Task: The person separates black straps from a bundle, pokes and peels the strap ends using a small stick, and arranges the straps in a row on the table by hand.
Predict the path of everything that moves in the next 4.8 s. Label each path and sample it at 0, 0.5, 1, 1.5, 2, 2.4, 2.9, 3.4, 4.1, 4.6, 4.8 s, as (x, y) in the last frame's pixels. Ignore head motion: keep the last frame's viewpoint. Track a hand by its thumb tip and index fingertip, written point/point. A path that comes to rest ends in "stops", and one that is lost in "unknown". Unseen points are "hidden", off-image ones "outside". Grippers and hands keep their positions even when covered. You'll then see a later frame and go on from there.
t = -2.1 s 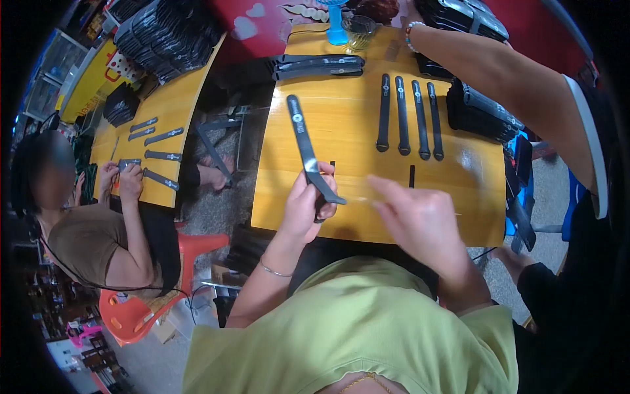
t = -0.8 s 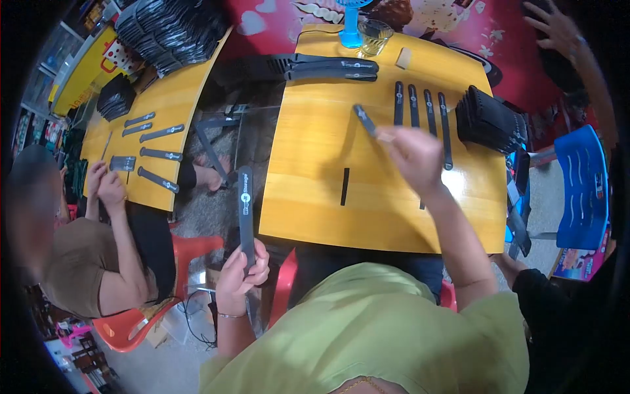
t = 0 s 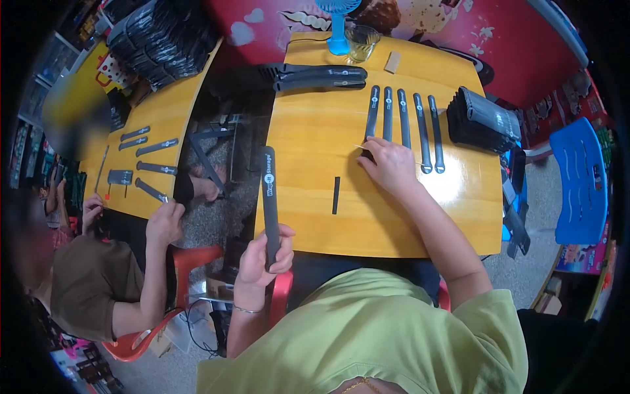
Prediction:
bundle of black straps: (271, 207) (280, 189) (198, 101) (238, 149) (258, 143) (255, 143) (254, 143) (256, 140) (79, 321) (258, 148) (257, 170)
small thin wooden stick: (362, 148) (381, 154) (493, 193) (493, 201) (487, 190) (486, 189) (484, 188) (481, 185) (479, 183) hidden hidden
left hand: (264, 232)/(289, 232) (274, 212)/(301, 203) (195, 105)/(211, 92) (243, 164)/(253, 153) (267, 167)/(276, 162) (265, 171)/(272, 162) (266, 173)/(272, 162) (268, 172)/(274, 161) (83, 312)/(75, 295) (300, 199)/(299, 179) (299, 221)/(295, 195)
right hand: (362, 159)/(372, 152) (383, 155)/(383, 142) (488, 191)/(475, 184) (478, 194)/(474, 181) (465, 192)/(469, 174) (463, 194)/(464, 175) (462, 195)/(461, 179) (459, 195)/(459, 179) (458, 198)/(460, 179) (452, 199)/(453, 179) (440, 201)/(440, 183)

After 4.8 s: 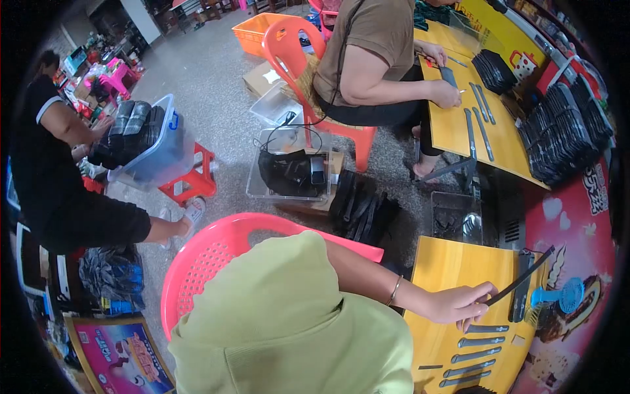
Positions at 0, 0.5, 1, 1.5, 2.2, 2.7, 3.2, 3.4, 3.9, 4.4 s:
bundle of black straps: (518, 281) (517, 272) (502, 273) (511, 278) (497, 316) (494, 330) (493, 337) (490, 335) (486, 340) (485, 343)
small thin wooden stick: hidden hidden hidden outside outside outside (455, 376) (454, 382) stops
left hand: (486, 308)/(493, 300) (484, 300)/(493, 290) (481, 293)/(488, 282) (496, 289)/(499, 289) (486, 319)/(486, 326) (470, 349)/(477, 344) (466, 355)/(472, 352) (462, 361)/(467, 359) (457, 366)/(466, 364) (456, 368)/(465, 365)
right hand: (436, 388)/(449, 387) (438, 383)/(446, 383) (436, 390)/(441, 390) outside outside outside/(446, 390) (444, 372)/(456, 372) (447, 369)/(455, 373) (444, 372)/(448, 376) (442, 372)/(446, 377)

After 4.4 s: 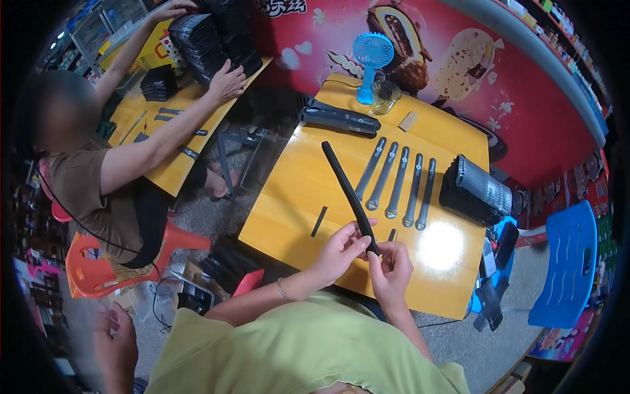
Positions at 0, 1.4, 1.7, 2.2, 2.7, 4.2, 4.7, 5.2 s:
bundle of black straps: (351, 197) (346, 193) (348, 195) (346, 197) (348, 197) (395, 212) (392, 212) (408, 224)
left hand: (367, 240)/(374, 223) (367, 236)/(374, 221) (367, 238)/(373, 223) (366, 239)/(372, 225) (367, 237)/(373, 223) (376, 245)/(383, 231) (376, 244)/(382, 232) (316, 72)/(321, 62)
right hand: (370, 255)/(379, 250) (368, 254)/(377, 249) (367, 256)/(377, 250) (367, 256)/(376, 250) (370, 254)/(377, 248) (414, 260)/(419, 257) (411, 261)/(415, 257) (423, 264)/(426, 263)

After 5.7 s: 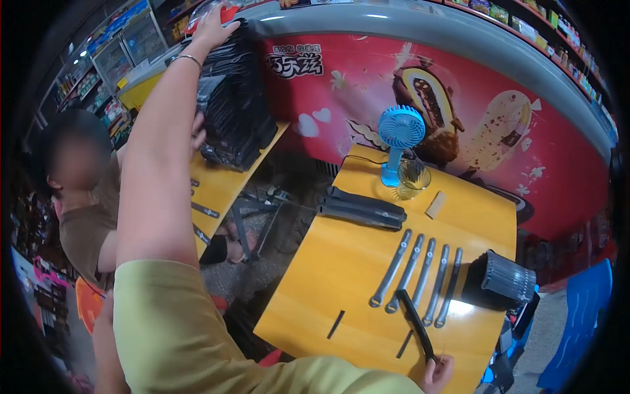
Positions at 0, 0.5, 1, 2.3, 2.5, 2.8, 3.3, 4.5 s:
bundle of black straps: (417, 325) (420, 329) (418, 326) (415, 325) (416, 325) (416, 325) (414, 324) (438, 320)
black strap with white logo: (391, 268) (391, 268) (391, 268) (391, 268) (391, 268) (391, 268) (391, 268) (441, 266)
left hand: (237, 21)/(221, 4) (230, 42)/(221, 22) (203, 67)/(204, 36) (192, 75)/(209, 28) (183, 67)/(199, 21) (154, 67)/(160, 13) (53, 147)/(46, 89) (384, 387)/(401, 366)
right hand: (432, 360)/(436, 357) (429, 356)/(433, 355) (429, 359)/(433, 359) (429, 360)/(433, 357) (428, 359)/(432, 357) (429, 359)/(433, 358) (427, 364)/(432, 361) (455, 372)/(458, 370)

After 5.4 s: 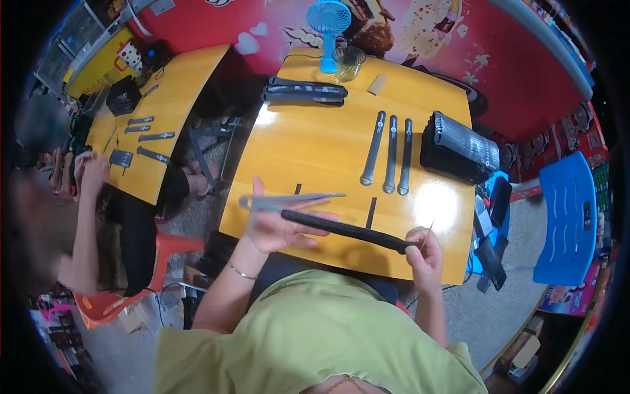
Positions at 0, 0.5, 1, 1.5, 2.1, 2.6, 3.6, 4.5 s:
bundle of black straps: (346, 230) (368, 238) (399, 235) stops
black strap with white logo: (281, 202) (272, 187) (267, 156) (298, 185) (249, 157) (292, 129) (329, 146) (342, 131)
black strap with white logo: hidden (301, 178) (311, 172) (319, 184) (397, 132) (355, 143) stops
small thin wooden stick: (428, 232) (442, 228) (447, 213) (345, 176) (355, 130) (359, 108) (347, 133) (350, 133)
left hand: (254, 175)/(325, 199) (270, 181)/(278, 163) (288, 188)/(298, 173) (302, 201)/(322, 198) (238, 154)/(257, 167) (290, 136)/(300, 134) (325, 144)/(328, 134) (341, 131)/(341, 121)
right hand: (406, 248)/(409, 241) (424, 248)/(426, 243) (436, 225)/(436, 221) (330, 195)/(322, 195) (379, 119)/(373, 121) (351, 125)/(359, 125) (352, 148)/(355, 139) (355, 148)/(360, 140)

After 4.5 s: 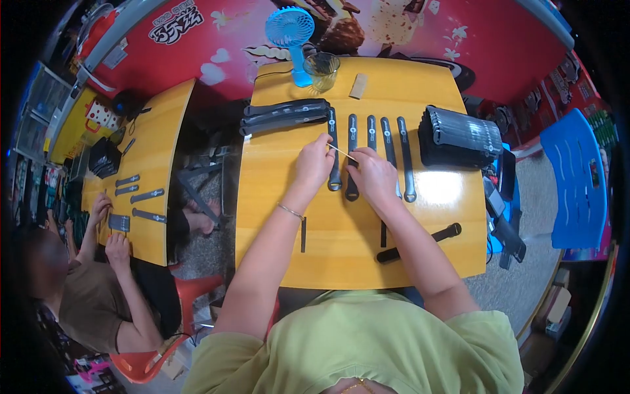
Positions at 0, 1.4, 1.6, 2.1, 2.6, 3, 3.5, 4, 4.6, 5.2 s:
bundle of black straps: (419, 244) (418, 266) (405, 269) (306, 262) (289, 245) (276, 247) (269, 255) (282, 302) (269, 245) (286, 206)
small thin wooden stick: (343, 153) (468, 246) (472, 243) (423, 254) (367, 263) (350, 268) (351, 268) (349, 271) (338, 254) hidden
left hand: (332, 151)/(330, 140) (376, 282)/(386, 265) (349, 282)/(357, 268) (358, 281)/(356, 251) (318, 262)/(328, 248) (328, 266)/(320, 243) (328, 267)/(317, 246) (334, 267)/(320, 260) (328, 252)/(312, 240) (339, 259)/(333, 246)
right hand: (352, 168)/(355, 157) (449, 272)/(458, 255) (444, 275)/(451, 255) (377, 258)/(362, 273) (378, 274)/(367, 258) (373, 282)/(359, 265) (376, 279)/(361, 266) (359, 285)/(347, 274) (349, 264)/(346, 249) (345, 265)/(341, 259)

